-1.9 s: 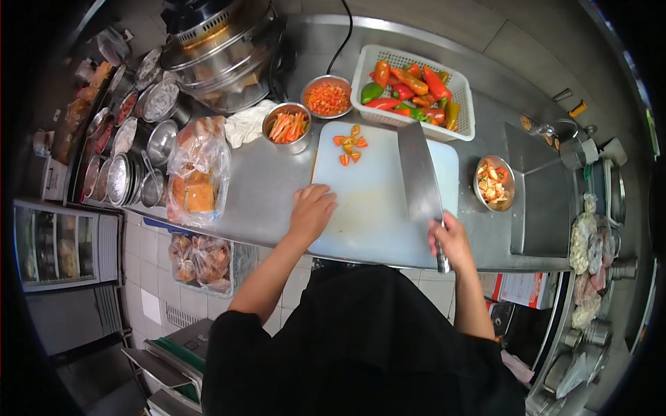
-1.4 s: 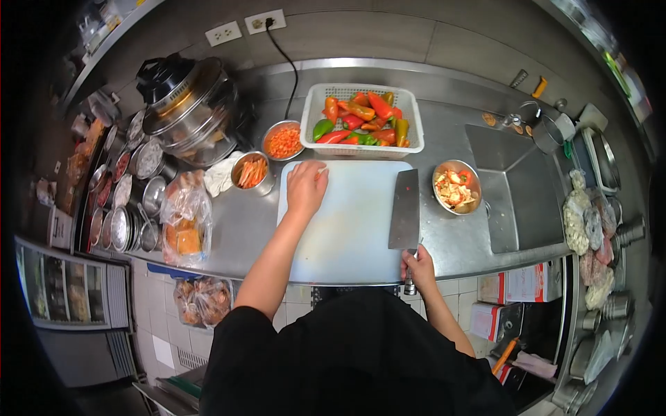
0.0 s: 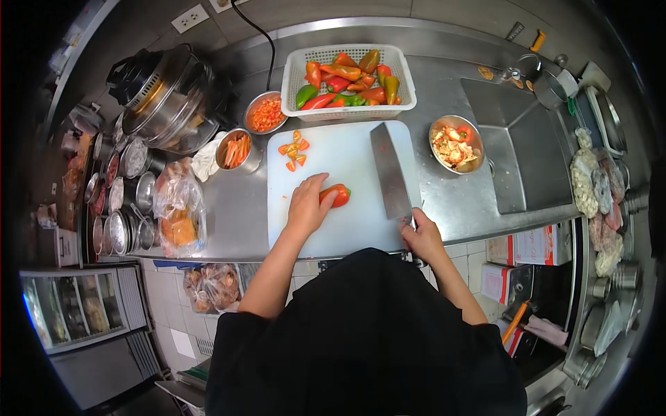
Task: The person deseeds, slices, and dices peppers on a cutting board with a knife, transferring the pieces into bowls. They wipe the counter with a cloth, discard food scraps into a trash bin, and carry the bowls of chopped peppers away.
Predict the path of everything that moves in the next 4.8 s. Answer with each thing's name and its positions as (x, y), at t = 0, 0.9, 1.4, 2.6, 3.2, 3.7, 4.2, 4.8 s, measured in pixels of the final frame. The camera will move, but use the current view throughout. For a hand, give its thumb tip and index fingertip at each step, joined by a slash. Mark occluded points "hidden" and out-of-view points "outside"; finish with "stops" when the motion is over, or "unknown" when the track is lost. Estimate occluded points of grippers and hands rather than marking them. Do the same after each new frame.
steel cleaver: (392, 179) (362, 202) (342, 179) (350, 213) (321, 193) (398, 166) (390, 173) (388, 166)
orange-red pepper: (333, 196) (340, 194) (341, 196) (329, 202) (326, 209) (328, 201) stops
orange pepper half: hidden hidden hidden hidden (329, 180) (329, 180) (329, 180) (356, 180)
orange pepper stem cap: hidden hidden (359, 184) (359, 184) (359, 184) (369, 188) (438, 154) hidden
left hand: (335, 192)/(325, 173) (337, 192)/(337, 181) (338, 191)/(339, 181) (332, 212)/(323, 200) (330, 212)/(323, 201) (368, 189)/(369, 174) (431, 149)/(429, 137) (342, 173)/(341, 170)
right hand: (401, 224)/(405, 221) (398, 248)/(403, 238) (368, 216)/(372, 209) (390, 248)/(393, 238) (358, 221)/(360, 213) (413, 207)/(421, 199) (399, 213)/(405, 194) (378, 189)/(386, 168)

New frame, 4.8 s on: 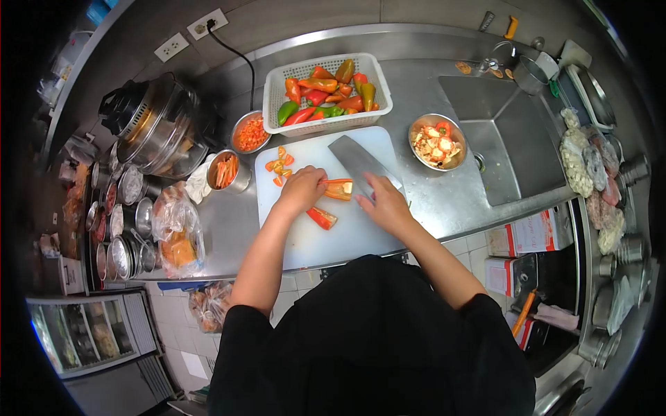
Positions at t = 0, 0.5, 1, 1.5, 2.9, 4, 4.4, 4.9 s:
orange-red pepper: (321, 216) (321, 216) (321, 216) (321, 216) (428, 139) (422, 132) (418, 131) (424, 130)
orange pepper half: (337, 188) (419, 147) (432, 140) (237, 210) (234, 222) stops
left hand: (324, 183)/(323, 180) (412, 137)/(408, 133) (424, 133)/(419, 132) (230, 215)/(229, 217) (423, 139)/(422, 131) (419, 129)/(416, 122) (407, 123)/(405, 119) (419, 129)/(416, 123)
right hand: (359, 194)/(366, 173) (433, 145)/(427, 132) (440, 158)/(438, 145) (350, 218)/(349, 198) (433, 131)/(432, 132) (427, 138)/(425, 131) (441, 132)/(442, 129) (421, 135)/(422, 133)

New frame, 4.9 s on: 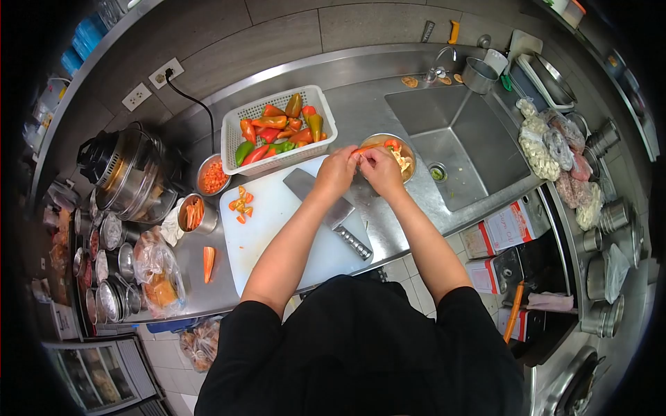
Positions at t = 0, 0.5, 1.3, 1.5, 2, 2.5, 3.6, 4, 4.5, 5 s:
steel cleaver: (326, 204) (326, 204) (319, 200) (320, 198) (319, 199) (320, 198) (318, 202) (320, 219) (308, 236) (297, 230)
orange-red pepper: (363, 152) (366, 152) (234, 220) (207, 258) (213, 267) stops
red pepper: (268, 134) (268, 134) (268, 134) (268, 134) (268, 134) (271, 132) (266, 251) (276, 243) (287, 235) (288, 235)
left hand: (356, 152)/(355, 147) (356, 147)/(354, 142) (215, 228)/(219, 223) (192, 266)/(197, 264) (210, 209)/(205, 203) (275, 136)/(265, 129) (274, 257)/(259, 236) (283, 248)/(272, 233) (292, 240)/(282, 230) (293, 240)/(283, 230)
right hand: (361, 157)/(362, 155) (386, 156)/(379, 148) (343, 243)/(337, 221) (339, 244)/(334, 221) (338, 241)/(333, 222) (340, 238)/(335, 219) (342, 243)/(341, 223) (344, 247)/(351, 242) (342, 266)/(347, 259) (326, 258)/(331, 252)

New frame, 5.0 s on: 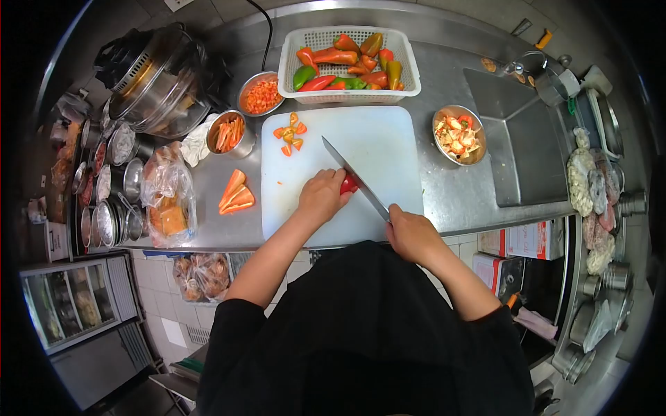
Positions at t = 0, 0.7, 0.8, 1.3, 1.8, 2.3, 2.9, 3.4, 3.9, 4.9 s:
steel cleaver: (357, 181) (360, 176) (362, 178) (357, 195) (334, 179) (342, 185) (406, 168) (394, 157) (390, 160) (398, 168)
red pepper: (348, 184) (335, 193) (333, 191) (333, 190) (330, 191) stops
red pepper half: hidden hidden hidden hidden hidden (348, 172) (348, 172) (348, 172) (348, 172) (461, 142)
red pepper stem cap: hidden (373, 176) (373, 176) (373, 176) (373, 176) (373, 176) (373, 176) (384, 161) (458, 126) hidden
left hand: (349, 191)/(341, 176) (330, 203)/(328, 177) (331, 206)/(327, 181) (336, 202)/(327, 181) (334, 202)/(326, 182) (327, 206)/(320, 187) (322, 147)/(318, 140) (391, 169)/(386, 153) (343, 156)/(350, 150) (460, 143)/(455, 139)
right hand: (391, 223)/(397, 218) (386, 213)/(391, 207) (392, 219)/(399, 214) (395, 235)/(401, 228) (366, 216)/(372, 209) (375, 221)/(378, 212) (422, 208)/(427, 204) (405, 209)/(406, 183) (407, 207)/(413, 185) (465, 143)/(468, 141)

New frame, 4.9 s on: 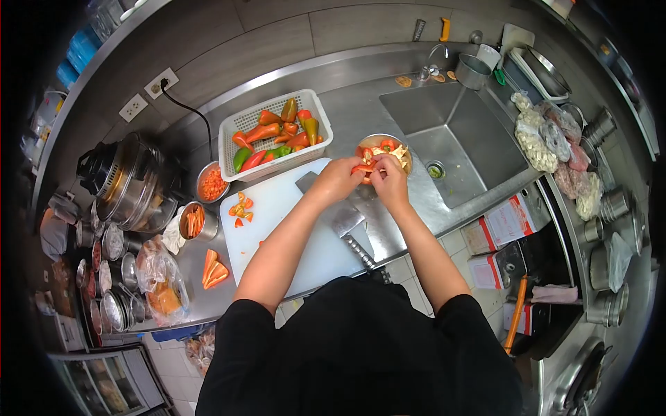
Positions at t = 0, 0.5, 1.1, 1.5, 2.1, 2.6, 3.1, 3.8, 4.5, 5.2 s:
red pepper: (265, 248) (265, 248) (265, 248) (265, 248) (265, 248) (257, 258) (264, 247) (352, 183) (355, 171) (360, 164)
red pepper half: (362, 170) (363, 160) (366, 162) (362, 160) (339, 171) (197, 269) (196, 278) stops
left hand: (362, 170)/(361, 168) (355, 159)/(354, 154) (361, 161)/(361, 155) (359, 159)/(359, 153) (336, 170)/(336, 164) (196, 274)/(194, 275) (256, 238)/(268, 235) (342, 180)/(345, 174) (358, 170)/(360, 166) (343, 164)/(348, 160)
right hand: (374, 168)/(376, 164) (382, 154)/(381, 147) (386, 168)/(383, 156) (380, 174)/(374, 158) (353, 184)/(345, 165) (271, 270)/(262, 242) (288, 252)/(270, 223) (360, 165)/(360, 167) (362, 170)/(363, 163) (385, 152)/(385, 149)

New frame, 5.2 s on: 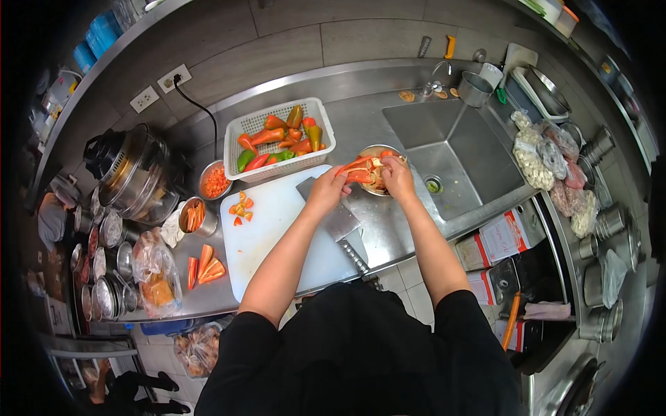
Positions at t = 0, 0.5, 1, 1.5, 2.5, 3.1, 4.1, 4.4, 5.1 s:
steel cleaver: (337, 218) (337, 218) (337, 218) (337, 218) (272, 276) (348, 205) (407, 189) (417, 179) (390, 191)
red pepper: (359, 171) (357, 178) (368, 168) (370, 168) (183, 251) (214, 253) (266, 248) (266, 248) hidden
left hand: (343, 170)/(349, 167) (352, 173)/(362, 169) (356, 163)/(357, 161) (357, 165)/(356, 163) (169, 260)/(173, 254) (200, 262)/(204, 256) (387, 169)/(367, 143) (396, 165)/(390, 135) (395, 180)/(395, 144)
right hand: (384, 162)/(384, 158) (362, 173)/(362, 169) (391, 178)/(387, 169) (386, 178)/(382, 159) (293, 278)/(300, 278) (355, 227)/(361, 232) (409, 213)/(412, 218) (419, 200)/(421, 206) (410, 220)/(401, 200)

